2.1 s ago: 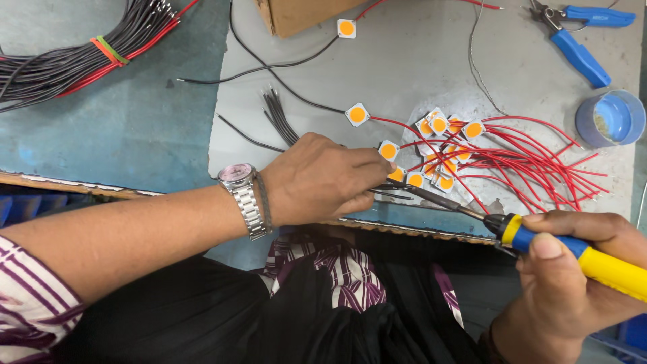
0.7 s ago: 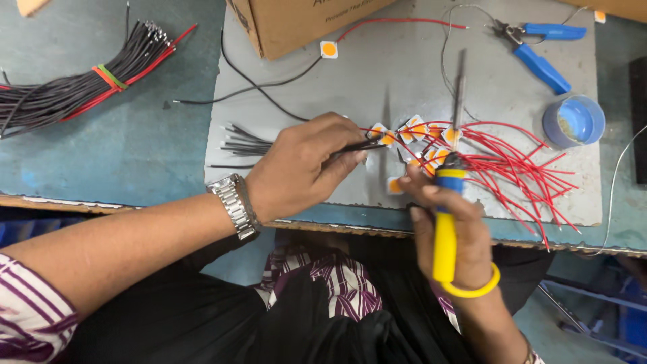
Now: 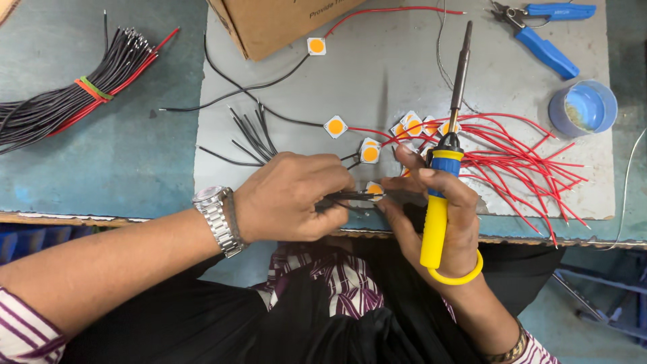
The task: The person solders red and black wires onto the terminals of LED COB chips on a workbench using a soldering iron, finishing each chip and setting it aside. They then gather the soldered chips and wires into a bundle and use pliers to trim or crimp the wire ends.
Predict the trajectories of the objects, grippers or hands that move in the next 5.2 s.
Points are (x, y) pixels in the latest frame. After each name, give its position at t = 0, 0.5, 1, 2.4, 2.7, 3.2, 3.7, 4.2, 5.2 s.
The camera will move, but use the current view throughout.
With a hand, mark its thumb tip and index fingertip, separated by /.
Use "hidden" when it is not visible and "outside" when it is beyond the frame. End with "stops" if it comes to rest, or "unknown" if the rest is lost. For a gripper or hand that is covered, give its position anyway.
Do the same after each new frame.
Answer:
yellow and blue soldering iron: (444, 167) (451, 156) (562, 191) (442, 186) (445, 181) (461, 175) (463, 171) (538, 142) (415, 121)
small bunch of black wires: (269, 154) (285, 143) (291, 141) (247, 125) (253, 117) (256, 113) (256, 109) (248, 109) (186, 91)
square LED chip: (375, 190) (375, 190) (376, 190) (366, 180) (366, 178) (368, 175) (367, 175) (366, 175) (352, 124)
left hand: (338, 208)/(343, 192) (355, 205)/(370, 178) (351, 196)/(355, 178) (306, 168)/(307, 157) (312, 163)/(314, 151) (315, 161)/(319, 148) (315, 160)/(320, 147) (323, 171)/(324, 148) (282, 110)/(276, 99)
right hand: (382, 203)/(425, 178) (391, 191)/(432, 164) (553, 215)/(581, 202) (452, 179)/(459, 171) (456, 175)/(465, 166) (473, 168)/(477, 159) (477, 165)/(482, 158) (565, 178)/(570, 146) (368, 159)/(389, 133)

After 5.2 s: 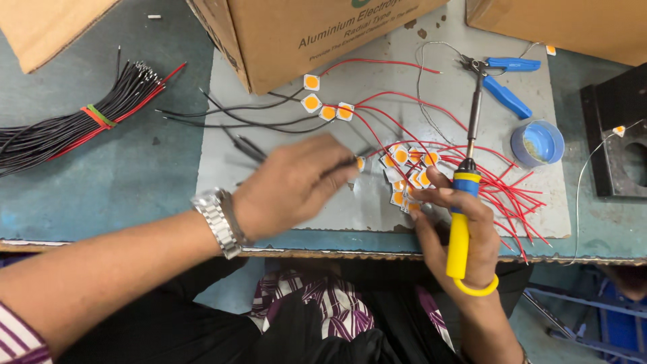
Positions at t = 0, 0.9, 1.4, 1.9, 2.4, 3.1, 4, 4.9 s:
yellow and blue soldering iron: (465, 184) (418, 166) (415, 173) (426, 186) (463, 182) (510, 250) (475, 244) (470, 239)
small bunch of black wires: (261, 157) (257, 169) (269, 169) (299, 175) (326, 170) (309, 176) (305, 180) (302, 179)
square LED chip: (360, 163) (348, 157) stops
left hand: (351, 175)/(345, 164) (342, 193)/(338, 183) (340, 203)/(340, 191) (358, 227)/(362, 208) (376, 231)/(382, 208) (357, 222)/(363, 208) (355, 225)/(359, 214) (350, 223)/(356, 211)
right hand: (415, 213)/(445, 195) (376, 194)/(400, 175) (379, 202)/(398, 183) (387, 213)/(412, 196) (428, 204)/(450, 187) (532, 258)/(533, 244) (477, 243)/(483, 230) (475, 238)/(481, 226)

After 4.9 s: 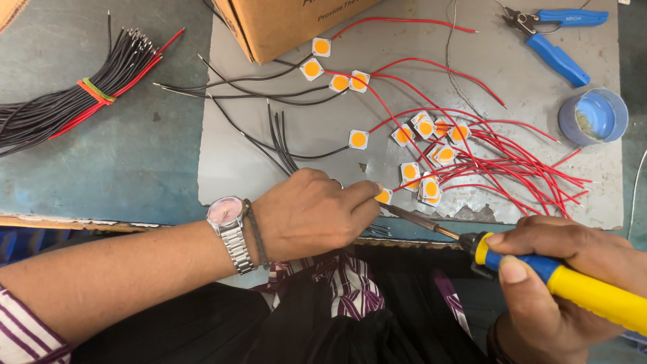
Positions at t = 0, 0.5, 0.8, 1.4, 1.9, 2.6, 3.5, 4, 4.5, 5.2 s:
yellow and blue soldering iron: (500, 255) (533, 259) (567, 207) (445, 148) (443, 143) (428, 144) (530, 186) (517, 224) (485, 214) (490, 212)
small bunch of black wires: (289, 166) (289, 165) (253, 145) (278, 138) (259, 147) (262, 143) (273, 143) (269, 147) (267, 145) (281, 138)
square LED chip: (383, 196) (382, 198) (383, 156) (375, 148) stops
square LED chip: (409, 172) (409, 172) (409, 172) (409, 172) (386, 174) (368, 172) (368, 173) (363, 175) (363, 173) (375, 170)
left hand: (347, 220)/(354, 206) (347, 222)/(356, 206) (349, 178)/(345, 163) (334, 190)/(354, 172) (335, 200)/(342, 182) (337, 197)/(338, 181) (331, 196)/(337, 178) (327, 198)/(331, 183) (326, 197)/(331, 180) (345, 193)/(350, 175)
right hand: (508, 255)/(518, 238) (592, 278)/(590, 248) (578, 251)/(581, 211) (387, 193)/(429, 166) (388, 187)/(426, 154) (378, 181)/(407, 155) (516, 230)/(532, 198) (558, 237)/(545, 215) (501, 210)/(506, 200) (496, 213)/(502, 194)

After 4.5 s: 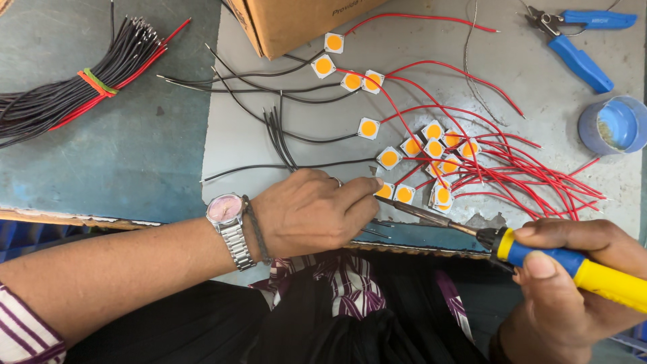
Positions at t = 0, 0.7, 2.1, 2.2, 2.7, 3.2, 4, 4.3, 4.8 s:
yellow and blue soldering iron: (521, 250) (535, 257) (581, 240) (588, 231) (482, 191) (462, 218) (465, 217) (472, 222) (627, 313)
small bunch of black wires: (288, 163) (304, 156) (316, 148) (316, 146) (276, 161) (279, 189) (302, 184) (308, 189) (301, 183)
square LED chip: (384, 191) (394, 188) (396, 185) (396, 184) (398, 165) (387, 186) stops
square LED chip: (403, 194) (403, 194) (403, 194) (403, 194) (403, 194) (399, 209) (393, 212) stops
left hand: (348, 219)/(355, 202) (368, 215)/(375, 198) (383, 210)/(385, 193) (384, 211)/(385, 193) (376, 196)/(384, 174) (362, 249)/(382, 227) (373, 254)/(385, 237) (375, 264)/(376, 245) (365, 253)/(370, 231)
right hand: (541, 249)/(544, 236) (543, 260)/(548, 237) (588, 243)/(595, 219) (605, 235)/(610, 208) (442, 217)/(469, 202) (404, 240)/(448, 230) (410, 242)/(456, 226) (420, 251)/(469, 235) outside

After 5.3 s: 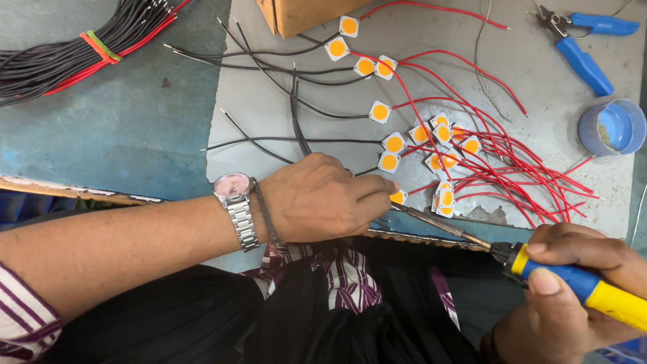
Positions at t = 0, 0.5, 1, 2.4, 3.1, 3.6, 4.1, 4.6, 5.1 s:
yellow and blue soldering iron: (534, 266) (524, 271) (550, 296) (597, 267) (473, 221) (460, 212) (434, 213) (449, 203) (441, 199)
small bunch of black wires: (304, 148) (306, 150) (310, 155) (306, 151) (268, 170) (260, 180) (261, 174) (283, 171) (285, 173)
square LED chip: (397, 197) (399, 197) (397, 198) (393, 198) (404, 155) (406, 161) stops
square LED chip: hidden hidden hidden hidden (421, 222) (399, 224) (379, 225) (388, 220) (383, 217)
left hand: (360, 221)/(372, 197) (364, 223)/(376, 197) (368, 226)/(380, 205) (366, 232)/(378, 205) (374, 197)/(379, 181) (358, 230)/(368, 221) (339, 238)/(345, 225) (354, 237)/(350, 224) (355, 238)/(362, 218)
right hand: (575, 283)/(585, 247) (532, 269)/(542, 252) (551, 290)/(558, 272) (599, 290)/(624, 257) (408, 241)/(465, 225) (402, 222)/(446, 222) (383, 235)/(426, 225) (399, 227)/(441, 211) (390, 224)/(432, 208)

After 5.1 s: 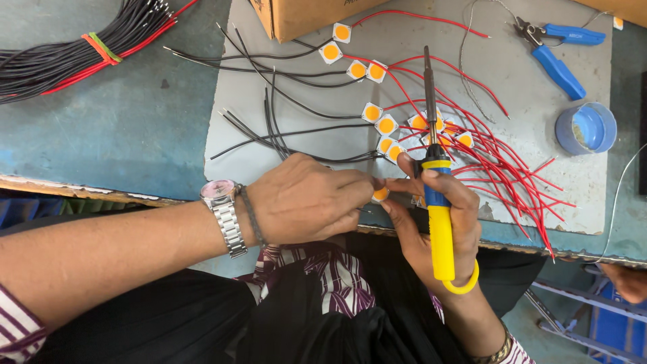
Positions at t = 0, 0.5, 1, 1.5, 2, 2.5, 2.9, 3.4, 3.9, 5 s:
yellow and blue soldering iron: (437, 172) (569, 231) (520, 257) (493, 275) (489, 287) (609, 296) (615, 320) (527, 310) (494, 275) (501, 249)
small bunch of black wires: (281, 150) (284, 146) (282, 155) (281, 155) (282, 158) (273, 191) (261, 219) (268, 185) (275, 173) (293, 158)
square LED chip: (380, 193) (383, 191) (379, 198) (377, 201) (377, 204) (374, 242) (364, 272) (365, 235) (368, 218) (383, 201)
left hand: (352, 216)/(359, 195) (359, 205)/(371, 186) (353, 213)/(363, 195) (351, 212)/(357, 199) (351, 217)/(359, 202) (348, 252)/(362, 235) (339, 279)/(348, 263) (342, 245)/(347, 229) (345, 227)/(346, 216) (357, 219)/(360, 203)
right hand: (387, 202)/(429, 178) (597, 277)/(601, 232) (533, 267)/(545, 249) (483, 281)/(494, 258) (484, 303)/(492, 273) outside/(608, 306) outside/(640, 330) (540, 326)/(548, 310) (501, 278)/(513, 264) (513, 243)/(518, 239)

